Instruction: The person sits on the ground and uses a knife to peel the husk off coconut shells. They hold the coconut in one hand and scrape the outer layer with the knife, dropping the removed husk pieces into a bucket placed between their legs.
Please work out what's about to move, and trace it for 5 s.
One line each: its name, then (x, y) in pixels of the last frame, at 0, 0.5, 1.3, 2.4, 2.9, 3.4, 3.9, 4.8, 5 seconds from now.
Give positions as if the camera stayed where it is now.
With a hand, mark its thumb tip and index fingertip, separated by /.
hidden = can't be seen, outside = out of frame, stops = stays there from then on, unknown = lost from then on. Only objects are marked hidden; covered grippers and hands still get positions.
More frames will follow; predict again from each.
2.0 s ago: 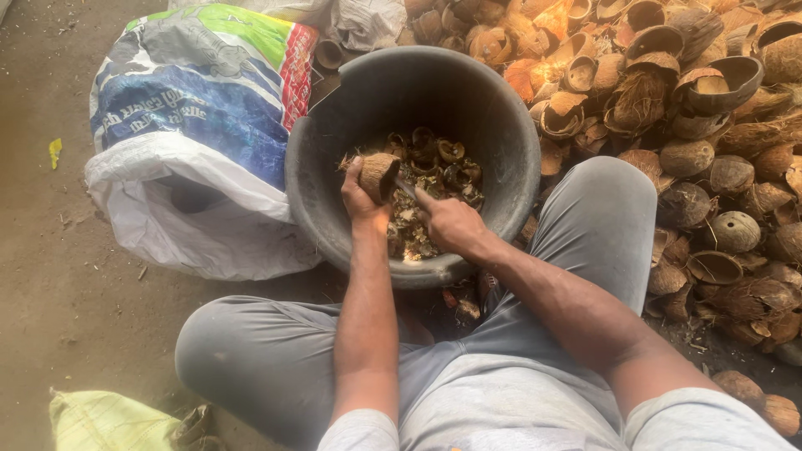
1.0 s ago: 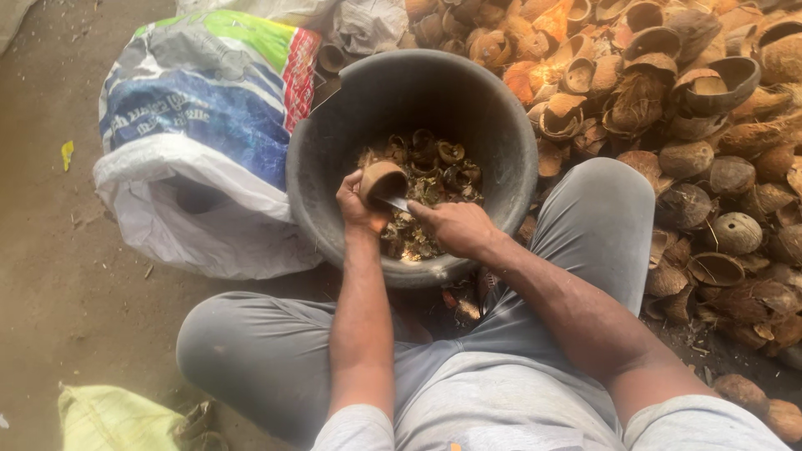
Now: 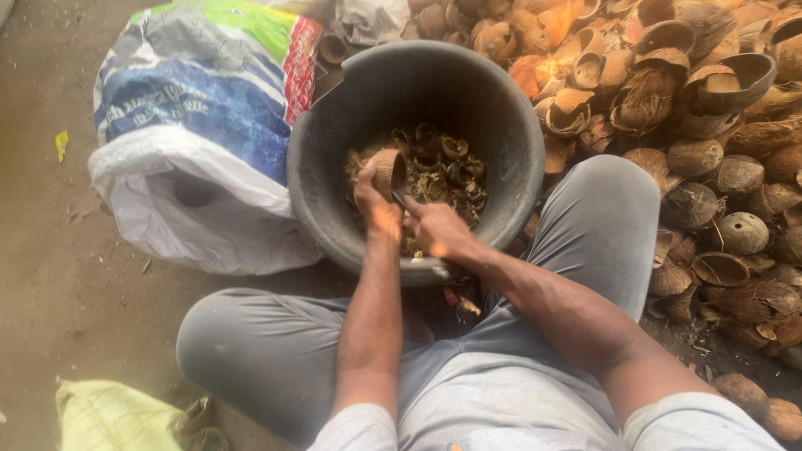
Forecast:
knife: (401, 202) (411, 215) (419, 212) (405, 206) (405, 197) (407, 205) (399, 188) (403, 201) (402, 192)
deep brown coconut shell half: (387, 173) (383, 173) (390, 178) (372, 173) (380, 176) (386, 175) (386, 168) (381, 172) (370, 170)
left hand: (374, 162)/(373, 154) (364, 163)/(372, 150) (371, 158)/(382, 154) (344, 165)/(360, 153) (353, 171)/(367, 160) (357, 163)/(375, 151) (355, 159)/(376, 144) (362, 165)/(362, 164) (339, 161)/(353, 153)
right hand: (409, 217)/(402, 189) (427, 232)/(417, 208) (427, 222)/(423, 202) (415, 227)/(410, 206) (411, 218)/(412, 199) (411, 219)/(410, 205) (425, 212)/(412, 189) (411, 217)/(406, 197) (416, 218)/(414, 197)

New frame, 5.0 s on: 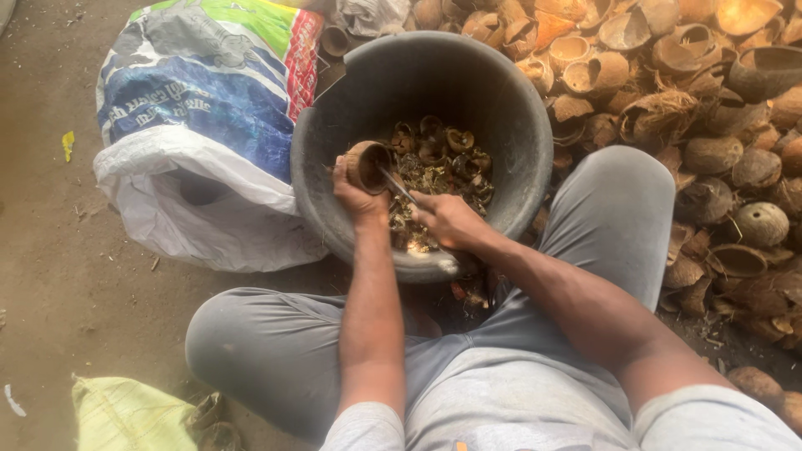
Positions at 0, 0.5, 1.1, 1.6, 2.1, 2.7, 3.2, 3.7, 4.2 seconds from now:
knife: (401, 188) (408, 190) (407, 194) (410, 193) (402, 211) (410, 203) (444, 173) (451, 152) (387, 163)
deep brown coconut shell half: (368, 167) (382, 164) (385, 169) (384, 170) (386, 173) (391, 167) (375, 145) (356, 148) (364, 165)
left hand: (338, 157)/(351, 149) (364, 157)/(363, 155) (360, 160)/(361, 152) (361, 165)/(365, 157) (361, 162)/(367, 151) (367, 156)/(371, 145) (337, 137)/(354, 136) (301, 157)/(327, 126) (330, 157)/(351, 140)
right hand: (416, 214)/(413, 194) (419, 211)/(416, 191) (412, 210)/(413, 190) (413, 211)/(416, 193) (406, 224)/(406, 221) (415, 215)/(415, 202) (448, 194)/(451, 169) (466, 192)/(467, 157) (431, 181)/(403, 160)

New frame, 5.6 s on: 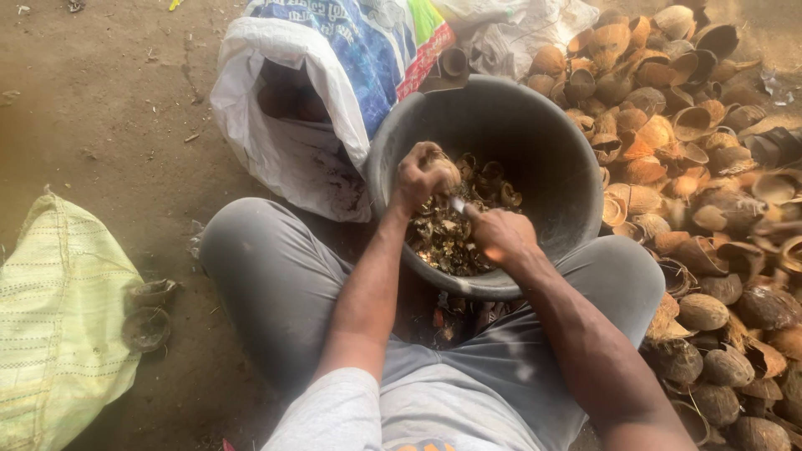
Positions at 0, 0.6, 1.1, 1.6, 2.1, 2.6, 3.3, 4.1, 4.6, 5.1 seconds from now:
knife: (460, 205) (499, 173) (495, 211) (491, 182) (561, 152) (563, 155) (523, 174) (412, 153) (414, 158) (396, 201)
deep brown coconut shell half: (440, 174) (415, 156) (540, 123) hidden hidden hidden hidden hidden hidden hidden
gray plastic bucket: (485, 187) (485, 187) (485, 187) (496, 188) (500, 185) (467, 170) (436, 198) (423, 204) stops
white, blue and green printed sack: (323, 90) (323, 90) (323, 90) (323, 90) (323, 90) (323, 90) (323, 90) (292, 67) (282, 62) (324, 103)
left hand: (444, 165)/(441, 151) (390, 135)/(397, 132) (558, 112)/(548, 114) (389, 200)/(373, 191) (398, 186)/(377, 180) (358, 192)/(346, 184) (332, 196)/(300, 192) (325, 113)/(309, 111) (260, 92)/(266, 97) (282, 85)/(278, 91)
right hand: (485, 217)/(469, 201) (504, 205)/(506, 183) (497, 228)/(502, 225) (506, 221)/(506, 207) (550, 183)/(575, 179) (558, 188)/(574, 194) (528, 208)/(538, 203) (439, 176)/(438, 168) (427, 173)/(441, 172) (412, 203)/(424, 198)

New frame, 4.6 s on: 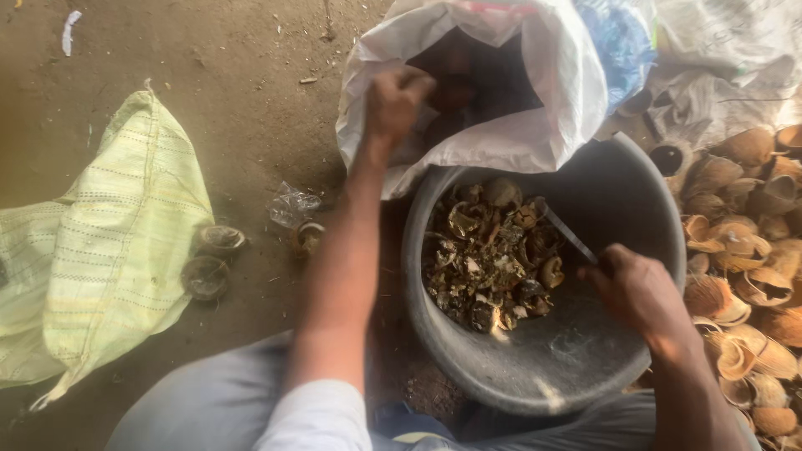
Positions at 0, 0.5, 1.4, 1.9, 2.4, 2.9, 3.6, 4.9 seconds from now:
knife: (573, 238) (523, 272) (566, 279) (500, 323) (497, 315) (487, 311) (510, 313) (492, 308)
small shallow coconut shell: hidden hidden (480, 243) (461, 263) (472, 270) (481, 264) (493, 258) (489, 265)
white, blue and green printed sack: (495, 83) (483, 108) (511, 163) stops
left hand: (433, 83)/(433, 87) (439, 51)/(430, 54) (447, 226)/(495, 232) (420, 243)/(474, 239) (454, 248)/(475, 235) (477, 237)/(485, 233) (470, 237)/(490, 232) (490, 251)/(492, 236)
right hand: (583, 268)/(597, 270) (545, 290)/(559, 287) (587, 327)/(580, 308) (534, 368)/(519, 330) (528, 361)/(517, 320) (517, 361)/(504, 310) (530, 349)/(524, 314) (519, 343)/(500, 302)

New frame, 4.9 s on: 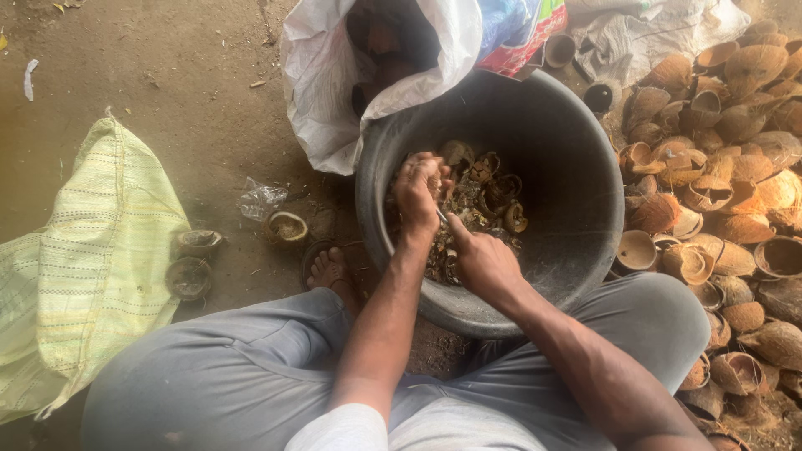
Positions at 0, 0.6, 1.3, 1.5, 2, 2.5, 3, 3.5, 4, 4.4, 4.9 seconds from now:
knife: (442, 218) (459, 212) (447, 226) (444, 225) (445, 231) (437, 223) (461, 217) (459, 216) (447, 224) (436, 213) (442, 220)
left hand: (429, 165)/(430, 154) (413, 155)/(423, 152) (421, 166)/(433, 153) (429, 169)/(440, 158) (425, 173)/(437, 159) (417, 167)/(422, 164) (401, 154)/(421, 154) (392, 149)/(421, 154) (438, 171)/(441, 163) (414, 167)/(427, 167) (423, 159)/(426, 161)
right hand: (469, 242)/(449, 213) (477, 240)/(470, 217) (491, 260)/(464, 224) (485, 267)/(464, 224) (489, 268)/(465, 228) (452, 247)/(442, 219) (476, 245)/(468, 219) (483, 250)/(473, 221) (488, 262)/(468, 225) (459, 246)/(452, 214) (465, 240)/(451, 219)

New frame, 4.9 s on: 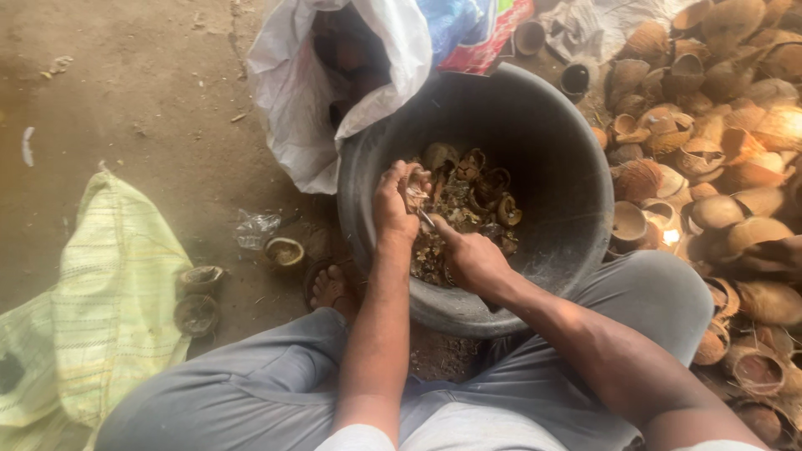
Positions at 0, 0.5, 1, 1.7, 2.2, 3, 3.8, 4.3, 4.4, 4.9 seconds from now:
knife: (426, 219) (428, 200) (452, 196) (454, 199) (467, 164) (441, 178) (427, 218) (425, 219) (427, 212) (484, 145)
small shallow coconut shell: (414, 187) (405, 181) (408, 188) (411, 189) (434, 186) (426, 193) (397, 184) (406, 183) (422, 183) (392, 178)
left hand: (398, 163)/(402, 163) (383, 156)/(402, 157) (403, 169)/(407, 164) (403, 176)/(407, 159) (432, 180)/(431, 157) (422, 168)/(428, 166) (386, 164)/(394, 153) (405, 169)/(412, 162) (412, 176)/(421, 170) (358, 159)/(380, 154)
right hand: (451, 236)/(435, 216) (453, 232)/(441, 210) (480, 220)/(466, 194) (478, 220)/(470, 200) (446, 197)/(457, 178) (435, 213)/(438, 199) (465, 243)/(447, 211) (474, 245)/(444, 214) (471, 241)/(441, 208) (494, 190)/(493, 168)

